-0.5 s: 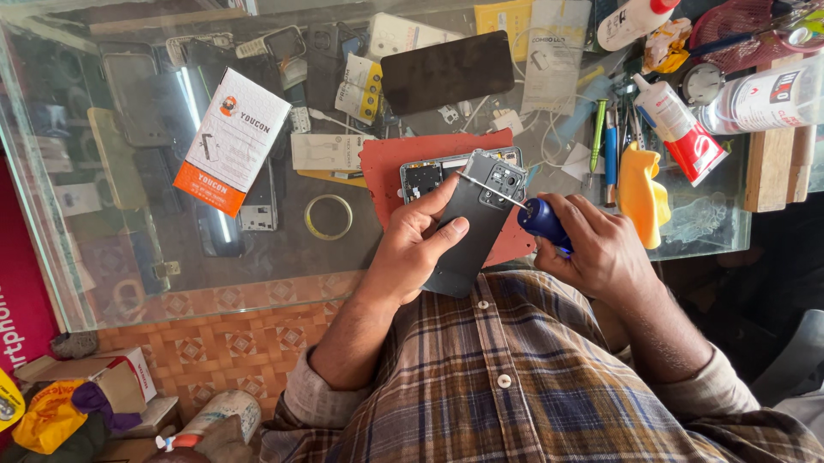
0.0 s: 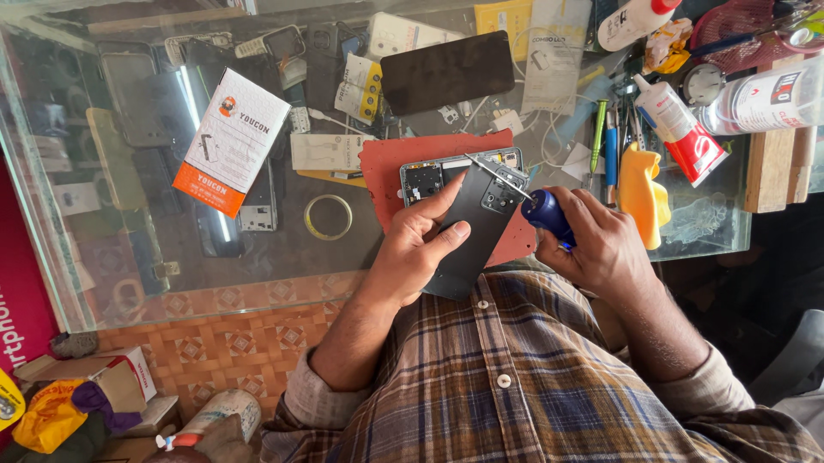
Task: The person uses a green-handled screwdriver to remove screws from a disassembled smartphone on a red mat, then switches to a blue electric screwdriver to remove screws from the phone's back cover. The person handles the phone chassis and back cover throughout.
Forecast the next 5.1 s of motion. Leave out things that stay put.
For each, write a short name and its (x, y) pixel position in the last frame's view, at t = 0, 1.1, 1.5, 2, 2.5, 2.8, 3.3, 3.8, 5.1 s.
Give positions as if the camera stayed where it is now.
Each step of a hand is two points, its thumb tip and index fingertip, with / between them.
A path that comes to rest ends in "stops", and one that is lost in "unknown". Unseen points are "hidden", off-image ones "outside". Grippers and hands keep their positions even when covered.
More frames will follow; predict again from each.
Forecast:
black phone back cover: (475, 228) (476, 205) (478, 205) (458, 197) (458, 198) (458, 197) (465, 194) (462, 193) (456, 191)
blue electric screwdriver: (542, 210) (506, 220) (512, 222) (494, 214) stops
left hand: (467, 228)/(466, 175) (444, 175)/(445, 173) (414, 167)/(419, 148) (432, 166)/(447, 124) (436, 171)/(448, 130) (433, 171)/(443, 130) (438, 166)/(451, 123) (436, 168)/(447, 125) (428, 178)/(435, 142)
right hand: (541, 233)/(549, 190) (519, 241)/(506, 208) (525, 245)/(512, 209) (494, 236)/(502, 186) (489, 233)/(502, 185) (486, 233)/(503, 187) (494, 231)/(508, 182) (490, 231)/(506, 182) (486, 232)/(505, 182)

